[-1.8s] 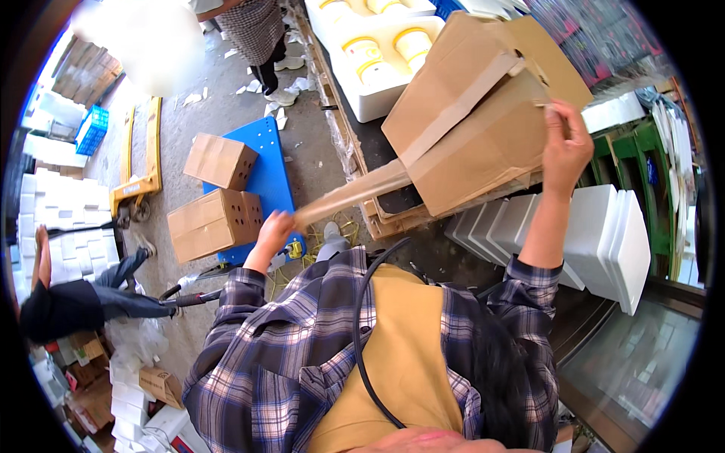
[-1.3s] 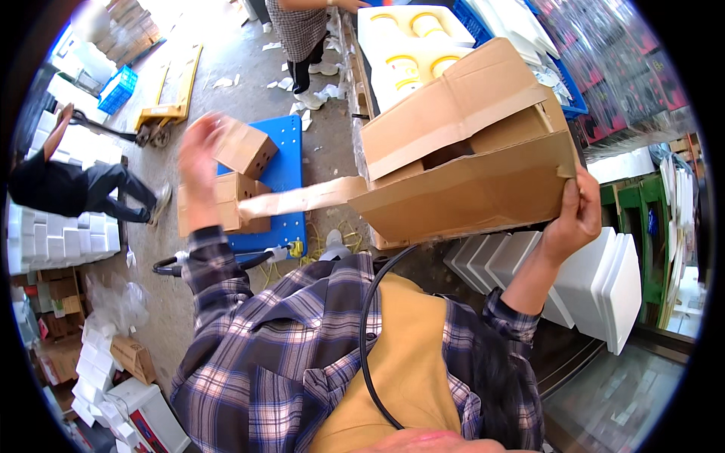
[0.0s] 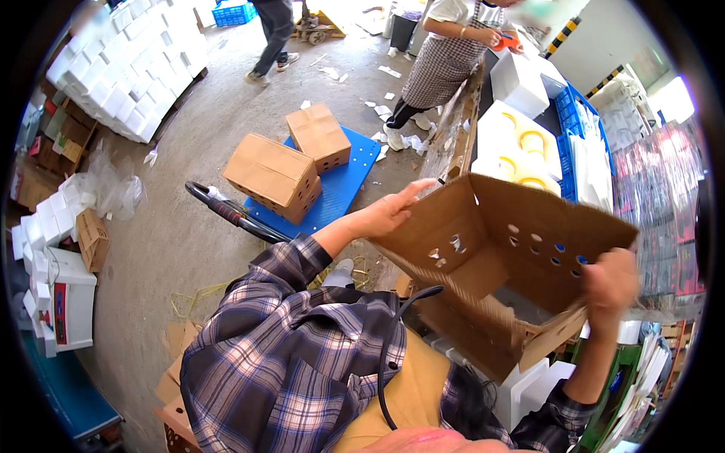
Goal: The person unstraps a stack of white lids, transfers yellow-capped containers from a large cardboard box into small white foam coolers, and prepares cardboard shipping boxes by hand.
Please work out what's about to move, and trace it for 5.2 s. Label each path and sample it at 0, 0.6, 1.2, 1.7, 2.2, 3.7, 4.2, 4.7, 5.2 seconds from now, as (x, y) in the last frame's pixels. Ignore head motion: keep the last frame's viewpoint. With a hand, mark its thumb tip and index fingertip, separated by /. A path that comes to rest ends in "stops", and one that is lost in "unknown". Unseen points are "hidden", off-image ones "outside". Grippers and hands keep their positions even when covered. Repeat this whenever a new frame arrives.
perforated cardboard box: (504, 272) (469, 178) (123, 366) (133, 407) (130, 437) (179, 356) stops
perforated cardboard box: hidden (164, 430) (164, 430) (164, 430) (164, 430) (263, 66) (254, 74) (247, 58) (249, 79)
left hand: (422, 218)/(440, 188) (336, 242)/(346, 240) (144, 396)/(142, 393) (153, 431)/(153, 430) outside (186, 383)/(173, 391) (272, 129)/(248, 103) (248, 134)/(239, 134) (256, 146)/(254, 150)

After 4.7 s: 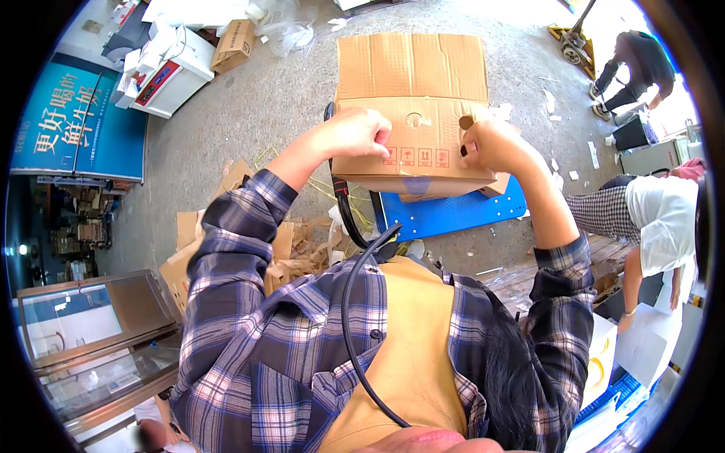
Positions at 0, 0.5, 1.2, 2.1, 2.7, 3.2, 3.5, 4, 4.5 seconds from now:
perforated cardboard box: (410, 125) (426, 105) (416, 88) (483, 114) (528, 194) (498, 171) (490, 189) (488, 161) (447, 134)
left hand: (381, 155)/(372, 145) (393, 153)/(390, 152) (472, 84)/(471, 80) (519, 103)/(517, 104) (336, 78)/(344, 72) (544, 165)/(530, 163) (523, 188)/(520, 187) (151, 100)/(155, 102) (438, 145)/(439, 131)
right hand: (471, 159)/(480, 153) (455, 164)/(463, 160) (478, 113)/(486, 119) (517, 126)/(514, 143) (572, 172)/(563, 187) (526, 211)/(517, 221) (567, 183)/(559, 190) (586, 193)/(578, 190) (553, 131)/(541, 118)

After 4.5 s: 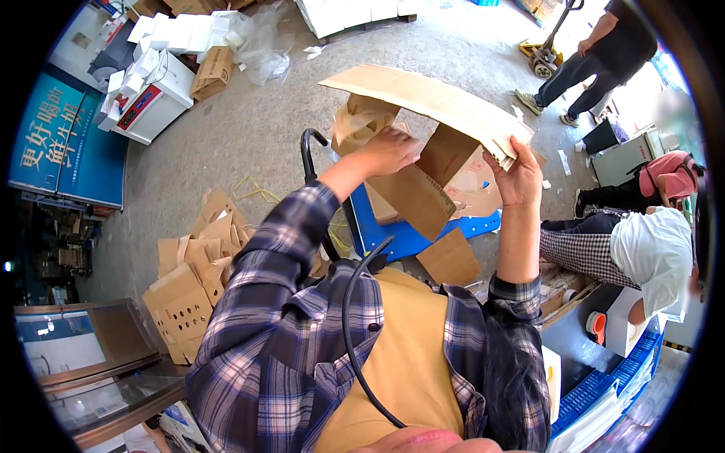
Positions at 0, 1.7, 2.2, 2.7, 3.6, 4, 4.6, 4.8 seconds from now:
perforated cardboard box: (425, 147) (431, 127) (311, 108) (240, 155) (261, 218) (256, 223) (167, 307) (178, 306)
left hand: (415, 163)/(414, 151) (305, 117)/(327, 107) (252, 274)/(258, 235) (244, 265)/(245, 256) (232, 306)/(244, 296) (215, 293)/(215, 283) (210, 364)/(208, 359) (225, 345)/(224, 345)
right hand: (519, 140)/(507, 130) (490, 71)/(516, 73) unknown

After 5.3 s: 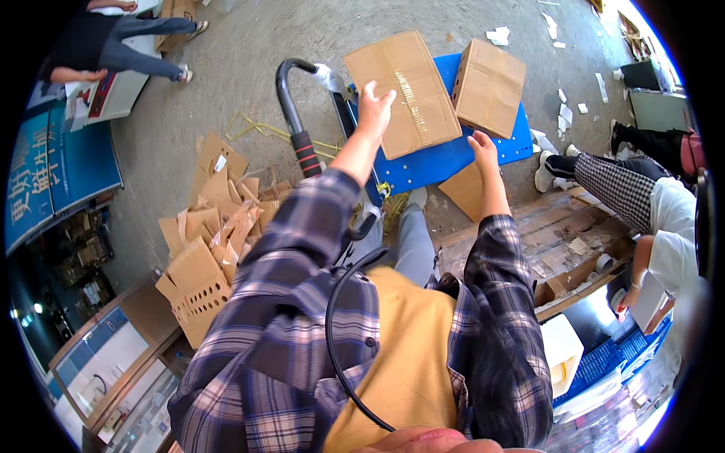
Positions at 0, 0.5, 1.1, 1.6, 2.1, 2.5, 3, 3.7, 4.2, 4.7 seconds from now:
cardboard box of yellow-capped containers: (403, 94) (399, 93) (443, 234) outside outside outside outside outside outside (450, 446)
left hand: (386, 95)/(367, 86) (375, 132)/(378, 136) (400, 149)/(409, 161) (484, 441)/(473, 423) outside/(501, 445) outside outside outside outside (433, 440)/(451, 415)
right hand: (467, 138)/(473, 131) (438, 119)/(441, 110) (479, 256)/(479, 254) outside outside outside outside outside outside outside

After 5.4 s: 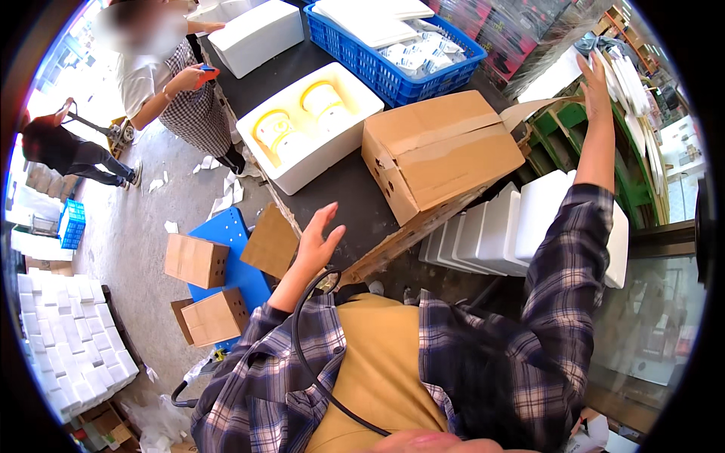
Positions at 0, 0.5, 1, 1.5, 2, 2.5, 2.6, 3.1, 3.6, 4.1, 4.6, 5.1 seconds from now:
cardboard box of yellow-capped containers: (442, 153) (448, 155) (446, 153) (458, 157) (443, 154) (468, 118) (471, 107) (480, 122) stops
white foam cooler with yellow containers: (308, 125) (308, 125) (308, 125) (308, 125) (308, 125) (308, 125) (308, 125) (290, 121) (279, 87) stops
stack of white foam lids: (615, 243) (615, 243) (615, 243) (615, 243) (615, 243) (615, 243) (615, 243) (615, 243) (615, 243) (593, 192) (350, 0) (367, 13)
left hand: (342, 228)/(335, 206) (390, 151)/(390, 122) (418, 139)/(418, 117) (412, 107)/(404, 104) (384, 81)/(372, 90) (449, 64)/(439, 61) (452, 52)/(446, 40) (310, 139)/(315, 111) (487, 128)/(489, 103) (576, 179)/(548, 131) (317, 15)/(321, 26) (512, 200)/(508, 205)
right hand: (582, 61)/(591, 59) (440, 137)/(445, 139) (434, 190)/(452, 185) (492, 203)/(518, 185) (488, 214)/(485, 205) (504, 162)/(496, 158) (512, 151)/(506, 150) (472, 245)/(476, 234) (624, 293)/(624, 301) (636, 258)/(631, 250) (614, 216)/(621, 215) (583, 292)/(570, 281)

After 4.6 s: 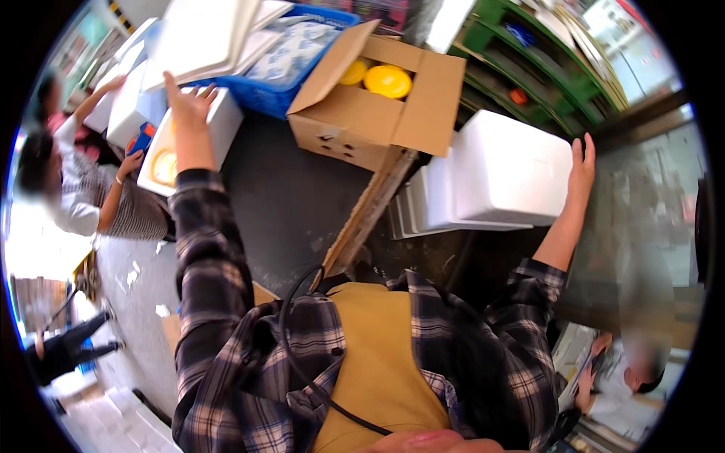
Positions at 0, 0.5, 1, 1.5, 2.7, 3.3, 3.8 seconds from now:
stack of white foam lids: (202, 40) (223, 43) (223, 43) (223, 43) (223, 43) (223, 43) hidden
empty white foam cooler: (510, 168) (510, 168) (531, 154) (561, 112) (241, 144) (225, 153) (229, 87)
empty white foam cooler: hidden (450, 201) (450, 201) (489, 170) (278, 219) stops
left hand: (173, 75)/(188, 79) (455, 164)/(454, 169) (484, 155)/(488, 166) (512, 79)/(526, 86) (200, 255)/(203, 242) (186, 232)/(183, 215) (124, 177)/(109, 165)
right hand: (577, 142)/(585, 136) (570, 224)/(553, 215) (562, 224)/(560, 209) (559, 213)/(558, 195) (372, 129)/(365, 117) (288, 147)/(281, 135) (323, 53)/(305, 51)

